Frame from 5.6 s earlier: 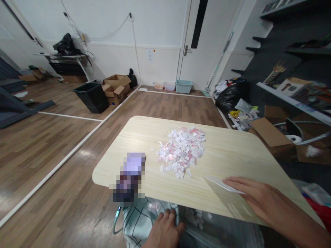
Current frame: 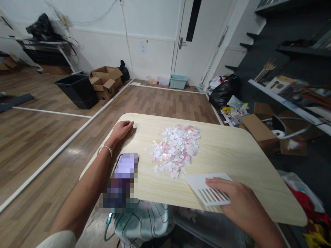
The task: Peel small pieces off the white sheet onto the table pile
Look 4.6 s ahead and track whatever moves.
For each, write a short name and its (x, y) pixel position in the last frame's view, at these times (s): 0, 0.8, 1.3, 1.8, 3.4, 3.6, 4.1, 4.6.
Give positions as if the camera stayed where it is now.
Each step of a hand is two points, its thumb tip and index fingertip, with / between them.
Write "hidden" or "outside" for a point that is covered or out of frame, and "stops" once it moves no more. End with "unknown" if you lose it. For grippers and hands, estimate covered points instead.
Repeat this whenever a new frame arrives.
white slotted plastic scraper: (210, 188) (210, 187) (207, 182) (208, 185) (223, 207) (214, 203) (219, 219) (220, 216)
right hand: (230, 198)/(205, 183) (228, 196)/(205, 182) (226, 191)/(203, 176) (228, 195)/(205, 180) (250, 222)/(216, 200) (241, 217)/(208, 197) (242, 228)/(210, 212) (251, 230)/(219, 209)

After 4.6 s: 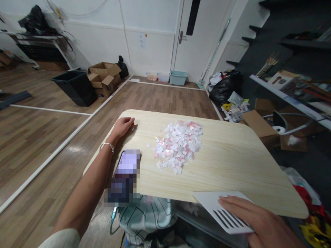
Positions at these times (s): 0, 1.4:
white slotted plastic scraper: (224, 210) (214, 196)
right hand: (254, 223)/(222, 203) (230, 201)/(208, 192)

